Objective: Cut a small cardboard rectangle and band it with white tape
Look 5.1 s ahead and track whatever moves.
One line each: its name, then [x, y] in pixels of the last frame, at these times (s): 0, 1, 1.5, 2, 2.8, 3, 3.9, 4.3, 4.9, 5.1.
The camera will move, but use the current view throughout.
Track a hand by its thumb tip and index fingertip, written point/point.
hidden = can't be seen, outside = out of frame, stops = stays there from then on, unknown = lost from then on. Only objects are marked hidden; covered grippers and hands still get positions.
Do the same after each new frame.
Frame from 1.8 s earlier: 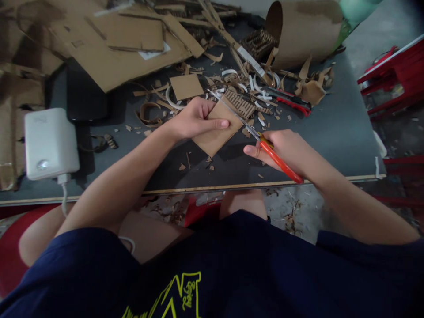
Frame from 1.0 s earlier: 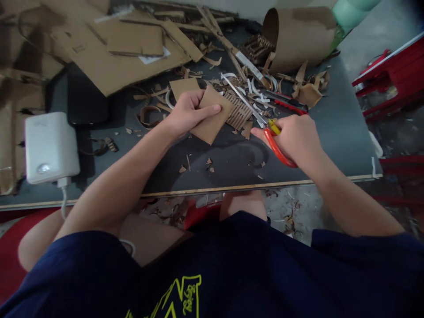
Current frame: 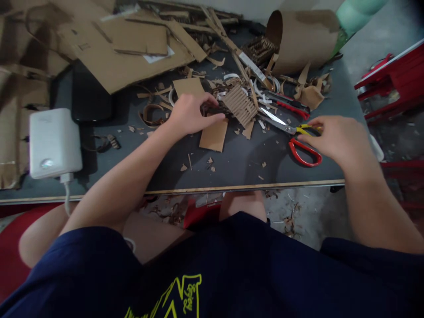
ribbed corrugated cardboard piece: [239, 104] [235, 78] [182, 66] [196, 71] [206, 74] stops
roll of white tape: [178, 97] [178, 97] [178, 97] [178, 97] [192, 78] [177, 51] [215, 99] [221, 96] stops
left hand: [224, 119]/[218, 107] [226, 128]/[220, 99] [150, 51]/[156, 57] [220, 113]/[212, 96] [192, 82]/[190, 82] [176, 69]/[175, 69] [213, 108]/[210, 103] [218, 100]/[219, 100] unknown
right hand: [297, 137]/[305, 126] [227, 101]/[247, 49] [235, 97]/[234, 80] [249, 94]/[248, 94] [243, 93]/[235, 93] [256, 82]/[252, 81] [224, 102]/[218, 92] [230, 96]/[223, 93] [221, 104]/[217, 96] [224, 101]/[220, 90]

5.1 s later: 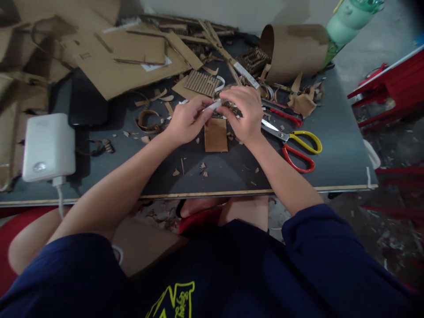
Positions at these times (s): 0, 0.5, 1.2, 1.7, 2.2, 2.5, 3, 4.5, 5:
roll of white tape: [213, 106] [210, 110] [208, 102] [206, 98] [199, 96] [193, 92] [197, 100] [200, 100] [190, 96]
left hand: [212, 112]/[216, 109] [212, 118]/[212, 109] [210, 118]/[218, 103] [210, 119]/[222, 108] [204, 109]/[211, 95] [198, 100]/[200, 85] [198, 113]/[207, 95] [201, 113]/[210, 96] [205, 108]/[208, 89]
right hand: [217, 109]/[214, 98] [217, 111]/[210, 107] [219, 109]/[220, 102] [223, 107]/[224, 91] unknown

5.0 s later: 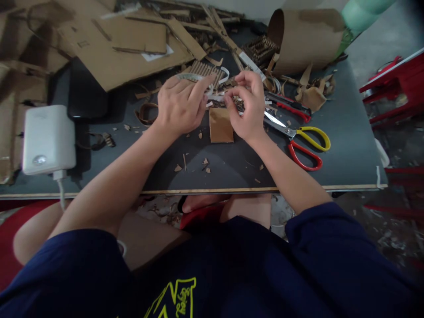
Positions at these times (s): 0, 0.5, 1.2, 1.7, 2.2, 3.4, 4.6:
roll of white tape: [193, 87] [193, 87] [196, 89] [191, 86] [183, 84] [182, 94] [182, 94]
left hand: [209, 100]/[212, 80] [210, 98]/[203, 101] [221, 109]/[206, 112] [216, 115]/[211, 113] [207, 97]/[199, 98] [218, 139]/[222, 98] [213, 92]/[209, 98]
right hand: [223, 98]/[221, 93] [236, 88]/[242, 63] [218, 103]/[217, 105] [216, 103]/[214, 110] [229, 92]/[224, 93] [226, 101]/[230, 78] unknown

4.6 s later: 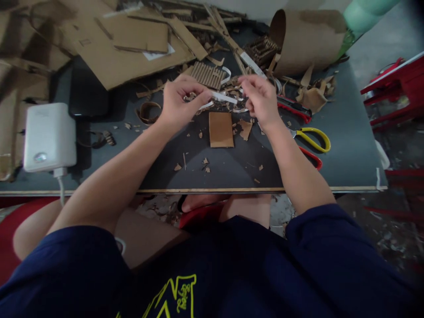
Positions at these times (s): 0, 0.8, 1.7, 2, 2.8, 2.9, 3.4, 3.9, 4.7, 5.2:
small cardboard rectangle: [221, 130] [221, 130] [221, 130] [221, 130] [221, 130] [221, 130] [225, 131] [220, 124] [221, 118] [220, 117]
short strip of white tape: [224, 97] [219, 108] [221, 112] [220, 112] [221, 113] [220, 113] [221, 114] [220, 101] [223, 97] [222, 96]
left hand: [215, 92]/[211, 97] [213, 116]/[213, 107] [213, 124]/[213, 115] [213, 124]/[214, 117] [213, 125]/[217, 116] [213, 125]/[217, 116] [215, 120]/[216, 113] [220, 103]/[215, 105] [218, 98]/[217, 97] [218, 99]/[215, 98]

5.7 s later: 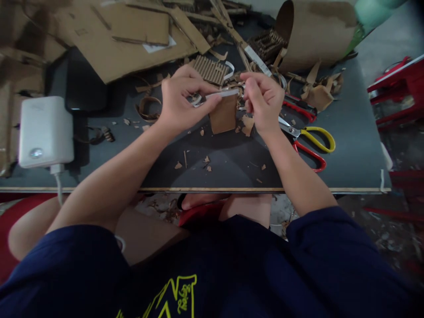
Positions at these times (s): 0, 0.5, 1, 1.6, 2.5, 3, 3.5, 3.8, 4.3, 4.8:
small cardboard rectangle: [223, 113] [222, 114] [227, 111] [229, 122] [229, 128] stops
roll of white tape: [187, 92] [187, 92] [187, 92] [187, 92] [187, 89] [199, 91] [210, 93] [212, 94] [231, 81] [221, 95]
short strip of white tape: [224, 94] [223, 89] [225, 85] [225, 100] [225, 111] stops
left hand: [221, 97]/[220, 92] [219, 90]/[216, 87] [219, 99]/[218, 80] [221, 104]/[219, 95] [196, 110]/[187, 102] [206, 99]/[197, 93] [214, 103]/[210, 98] [212, 100]/[209, 93] [196, 78]/[206, 66] [216, 102]/[214, 100]
right hand: [246, 81]/[238, 81] [235, 88]/[232, 99] [241, 82]/[236, 92] [234, 89]/[234, 99] [227, 100]/[234, 109] [228, 103]/[227, 104] [222, 105]/[214, 89] [224, 99]/[216, 96] [240, 86]/[229, 82] [229, 94]/[222, 87]

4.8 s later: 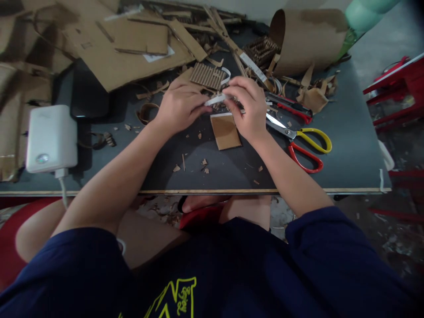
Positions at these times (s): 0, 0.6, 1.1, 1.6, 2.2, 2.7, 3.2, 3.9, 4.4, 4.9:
roll of white tape: [215, 100] [212, 90] [202, 85] [203, 87] [200, 88] [188, 83] [204, 102] [200, 90] [179, 80] [178, 94]
left hand: [213, 106]/[211, 104] [216, 108]/[209, 114] [213, 111]/[205, 113] [216, 115]/[209, 113] [212, 103]/[204, 103] [206, 98]/[201, 98] [212, 112]/[211, 110] [214, 110]/[212, 111] [200, 92]/[194, 96] [216, 103]/[214, 101]
right hand: [224, 99]/[218, 92] [223, 100]/[218, 101] [233, 95]/[226, 82] [220, 105]/[217, 93] [228, 100]/[222, 101] [229, 94]/[226, 92] [214, 111]/[210, 103] [214, 108]/[219, 112] [232, 95]/[228, 93] [218, 110]/[217, 104]

